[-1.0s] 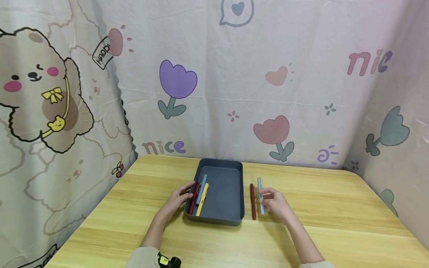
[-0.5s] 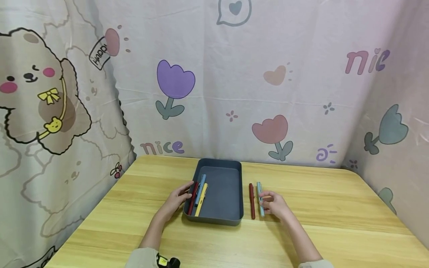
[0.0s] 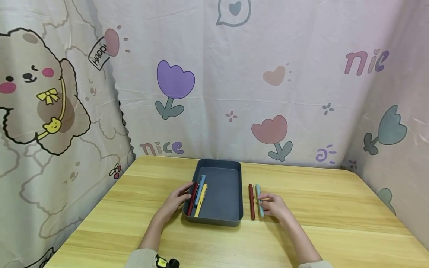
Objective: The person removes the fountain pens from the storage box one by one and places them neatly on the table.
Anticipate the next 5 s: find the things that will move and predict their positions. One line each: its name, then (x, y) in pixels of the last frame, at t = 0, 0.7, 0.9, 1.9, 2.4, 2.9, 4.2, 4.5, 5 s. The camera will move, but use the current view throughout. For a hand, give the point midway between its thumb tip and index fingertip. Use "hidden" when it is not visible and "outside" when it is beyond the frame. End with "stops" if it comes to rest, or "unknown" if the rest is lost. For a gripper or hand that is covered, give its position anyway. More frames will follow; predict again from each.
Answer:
right hand: (257, 203) (257, 205) (258, 205) (258, 205) (258, 206) (257, 206) (258, 206) (258, 203) (247, 199)

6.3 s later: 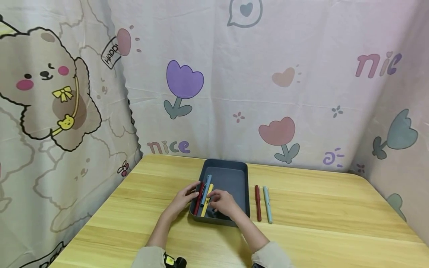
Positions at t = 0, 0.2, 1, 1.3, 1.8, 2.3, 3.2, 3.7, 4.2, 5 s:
yellow fountain pen: (207, 200) (207, 200) (211, 201) (212, 201) (213, 201) (218, 198) (237, 194) (245, 193) (255, 194) (268, 196)
right hand: (203, 203) (202, 204) (203, 207) (204, 207) (206, 206) (211, 201) (231, 195) (240, 195) (250, 196) (265, 198)

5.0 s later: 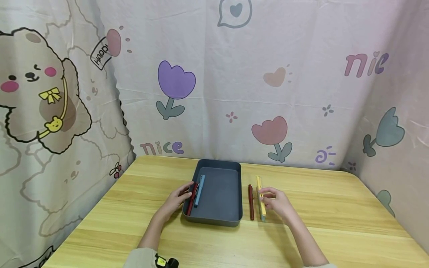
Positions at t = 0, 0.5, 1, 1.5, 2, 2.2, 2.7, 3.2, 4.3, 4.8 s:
yellow fountain pen: (261, 195) (266, 196) (270, 199) (271, 202) stops
right hand: (258, 197) (263, 198) (266, 201) (267, 204) stops

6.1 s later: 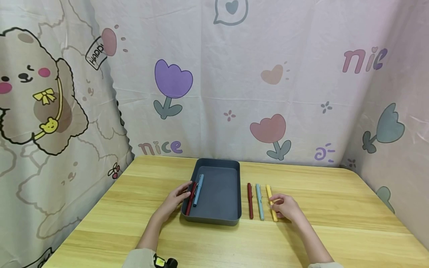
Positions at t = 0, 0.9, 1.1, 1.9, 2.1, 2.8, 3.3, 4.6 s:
right hand: (267, 206) (267, 206) (267, 206) (268, 204) (269, 202) (254, 196) (229, 194) (191, 197)

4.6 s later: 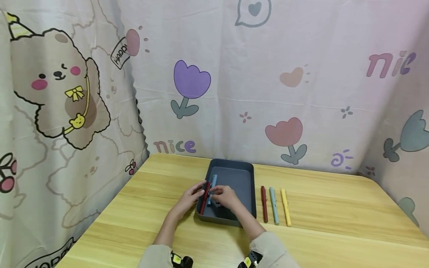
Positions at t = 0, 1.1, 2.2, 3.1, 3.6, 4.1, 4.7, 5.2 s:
blue fountain pen: (212, 190) (215, 190) (219, 189) (222, 191) (229, 191) (238, 191) (254, 194) (267, 196)
right hand: (206, 197) (207, 199) (213, 196) (217, 197) (225, 198) (235, 198) (252, 201) (265, 203)

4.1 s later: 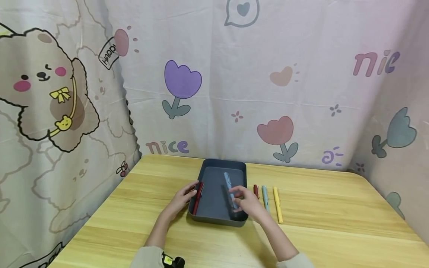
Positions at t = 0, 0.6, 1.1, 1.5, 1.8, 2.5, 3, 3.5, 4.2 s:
blue fountain pen: (231, 191) (246, 193) (259, 194) (268, 195) (276, 196) (288, 197) (289, 201) (289, 203) (288, 205)
right hand: (227, 197) (244, 200) (257, 201) (266, 202) (274, 203) (287, 205) (288, 208) stops

